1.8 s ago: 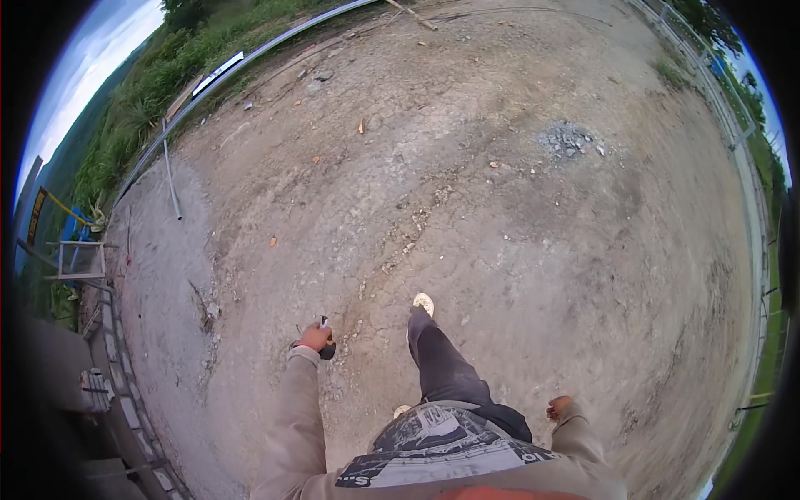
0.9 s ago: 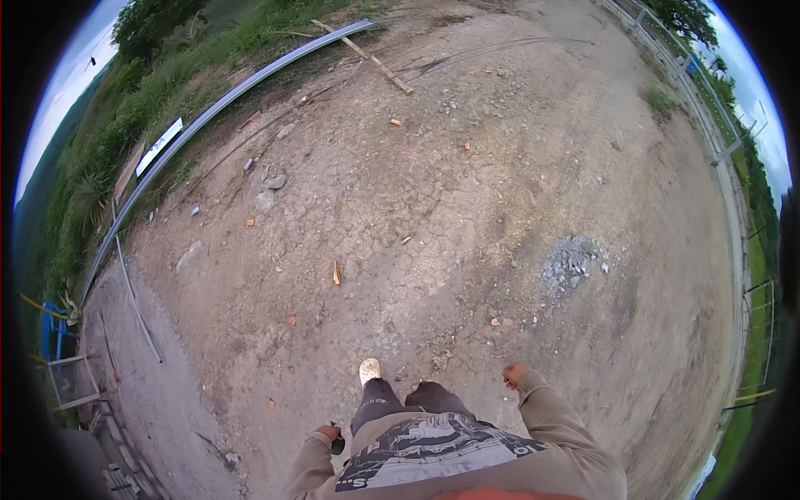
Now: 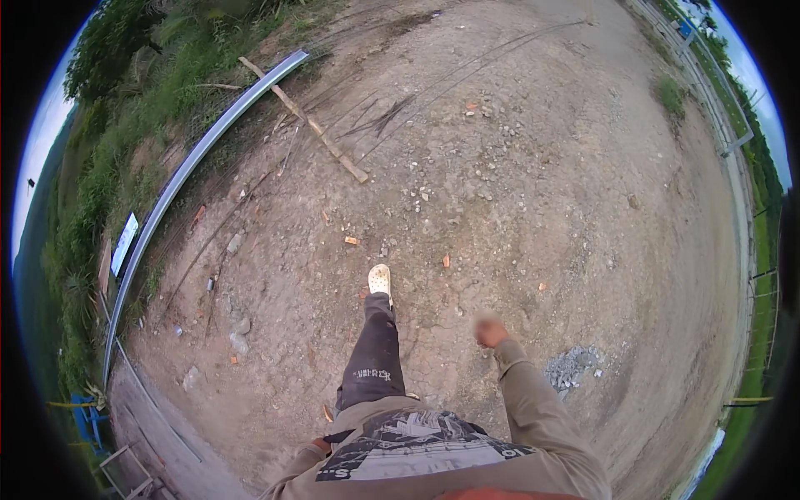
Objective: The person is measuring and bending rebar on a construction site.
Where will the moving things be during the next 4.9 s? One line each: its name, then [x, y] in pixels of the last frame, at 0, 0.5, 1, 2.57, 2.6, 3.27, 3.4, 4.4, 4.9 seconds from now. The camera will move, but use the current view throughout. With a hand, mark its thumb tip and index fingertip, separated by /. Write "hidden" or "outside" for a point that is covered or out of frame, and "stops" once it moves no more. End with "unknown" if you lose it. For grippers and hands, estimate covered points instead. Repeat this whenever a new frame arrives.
yellow and black tape measure: [331, 373] [328, 202] [348, 157] [334, 70] [332, 73] [334, 92] [337, 97] hidden hidden
short straight rebar piece: [360, 117] [360, 117] [360, 117] [360, 117] [360, 117] [360, 117] [360, 117] [363, 134] [368, 114]
left hand: [334, 445]/[333, 444] [336, 187]/[332, 194] [356, 147]/[351, 155] [340, 71]/[342, 77] [344, 77]/[346, 84] [378, 134]/[378, 134] [386, 141]/[385, 141] [368, 150]/[372, 154] [363, 137]/[362, 140]
right hand: [478, 331]/[476, 330] [540, 224]/[538, 228] [561, 155]/[561, 159] [337, 65]/[336, 79] [336, 69]/[334, 82] [342, 87]/[331, 99] [343, 94]/[333, 105] [372, 82]/[370, 89] [374, 96]/[375, 103]

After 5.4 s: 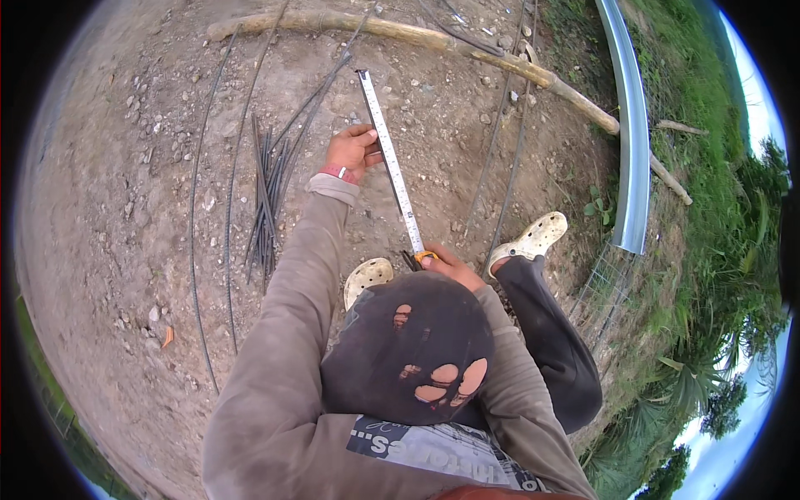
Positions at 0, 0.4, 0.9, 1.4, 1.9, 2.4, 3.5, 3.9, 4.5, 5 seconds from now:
yellow and black tape measure: [424, 260] [432, 267] [435, 271] [427, 281] [437, 298] [463, 330] stops
short straight rebar piece: [386, 162] [383, 154] [387, 168] [375, 169] [379, 181] [368, 155] [366, 136] [364, 139] [373, 145] [378, 149]
left hand: [374, 131]/[376, 127] [372, 127]/[375, 122] [363, 132]/[366, 127] [355, 134]/[360, 129] [360, 142]/[365, 133] [350, 112]/[357, 107] [347, 91]/[356, 88] [343, 95]/[352, 91] [353, 104]/[362, 93] [361, 109]/[369, 100]
right hand: [424, 260]/[421, 246] [426, 270]/[429, 253] [425, 270]/[429, 251] [415, 285]/[420, 260] [425, 307]/[430, 276] [451, 340]/[455, 309] [454, 337]/[459, 309] stops

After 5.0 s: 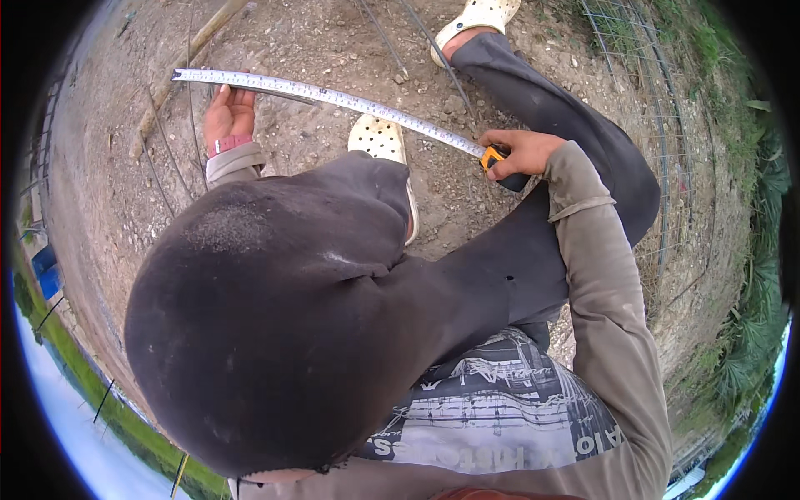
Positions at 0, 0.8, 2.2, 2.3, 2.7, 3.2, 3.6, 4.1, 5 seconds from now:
left hand: [224, 85]/[228, 74] [246, 62]/[248, 55] [231, 78]/[236, 67] [230, 78]/[236, 68] [231, 81]/[236, 70] [230, 84]/[232, 76] [227, 84]/[228, 75] [225, 83]/[228, 71] [220, 86]/[222, 74]

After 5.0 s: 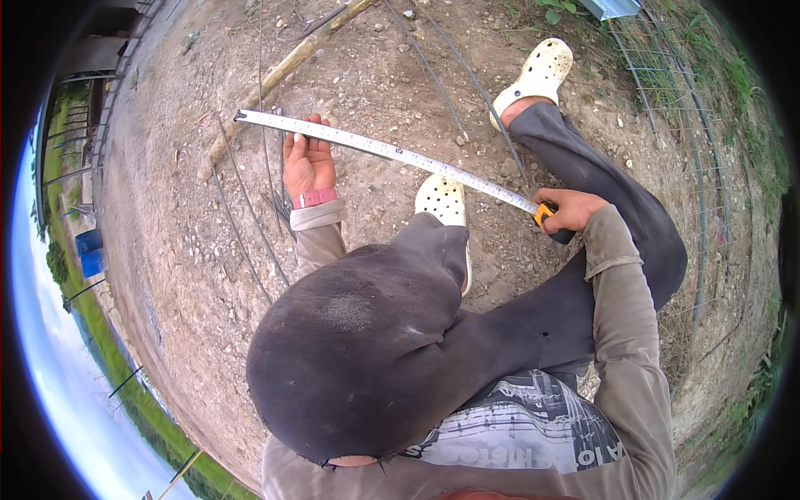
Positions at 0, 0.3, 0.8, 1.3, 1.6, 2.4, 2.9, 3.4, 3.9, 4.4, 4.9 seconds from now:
yellow and black tape measure: [551, 220] [550, 219] [550, 217] [549, 217] [550, 216] [548, 215] [548, 219] [547, 213] [570, 168] [638, 126] [327, 67]
short straight rebar piece: [331, 142] [331, 144] [331, 144] [329, 145] [330, 145] [329, 150] [332, 151] [309, 147] stops
long thin rebar rod: [262, 132] [262, 132] [262, 132] [262, 132] [262, 132] [262, 132] [262, 132] [218, 168] [207, 240] [240, 171] [152, 361]
left hand: [295, 136]/[297, 125] [294, 137]/[295, 125] [291, 136]/[292, 124] [288, 140]/[288, 127] [286, 139]/[287, 127] [286, 144]/[288, 130] [298, 144]/[300, 133] [265, 204]/[264, 199] [269, 221]/[273, 217] [297, 193]/[300, 188] [213, 348]/[212, 340]
right hand: [547, 234]/[537, 208] [546, 233]/[538, 207] [545, 231]/[538, 203] [544, 232]/[537, 205] [545, 232]/[536, 205] [542, 231]/[535, 202] [544, 233]/[536, 205] [542, 222]/[533, 200] [566, 182]/[553, 149] [621, 137]/[599, 85] [325, 90]/[304, 58]

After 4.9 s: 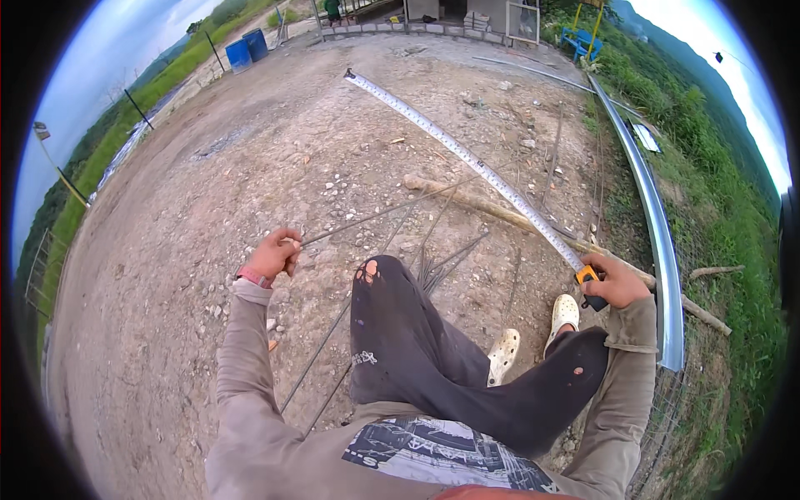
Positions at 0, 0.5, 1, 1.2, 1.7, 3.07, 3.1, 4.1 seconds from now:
yellow and black tape measure: [590, 284] [494, 258] [455, 247] [446, 245] [424, 263] [421, 278] [421, 278] [425, 272]
long thin rebar rod: [381, 212] [322, 258] [272, 319] [291, 302] [323, 284] [340, 301] [340, 301] [323, 311]
left hand: [299, 247]/[302, 242] [220, 319]/[220, 312] [204, 368]/[200, 357] [199, 371]/[196, 358] [190, 397]/[187, 378] [216, 411]/[213, 399] [216, 412]/[213, 400] [223, 420]/[226, 408]
right hand: [586, 291]/[584, 267] [501, 272]/[483, 256] [460, 256]/[441, 251] [452, 255]/[434, 250] [418, 273]/[411, 262] [408, 274]/[406, 271] stops

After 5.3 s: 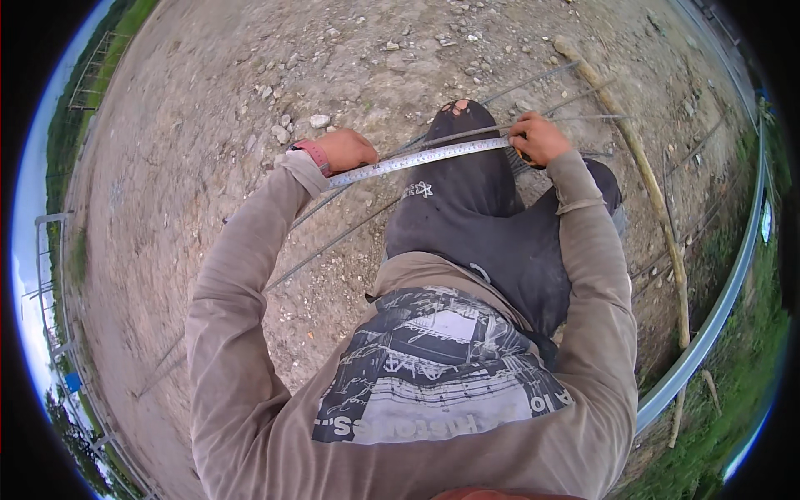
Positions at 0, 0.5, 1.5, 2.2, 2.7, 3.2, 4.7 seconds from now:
yellow and black tape measure: [524, 150] [522, 187] [508, 295] [528, 415] [516, 391] [506, 384] hidden
long thin rebar rod: [444, 139] [446, 139] [507, 108] [539, 53] [543, 51] [590, 61] [658, 144]
U-shaped bent rebar: hidden hidden [675, 215] [675, 215] [675, 215] [675, 215] [720, 241]
left hand: [367, 159]/[371, 157] [375, 166]/[365, 165] [384, 135]/[382, 142] [397, 38]/[395, 46] [406, 34]/[405, 40] [486, 28]/[480, 34] [575, 122]/[565, 125]

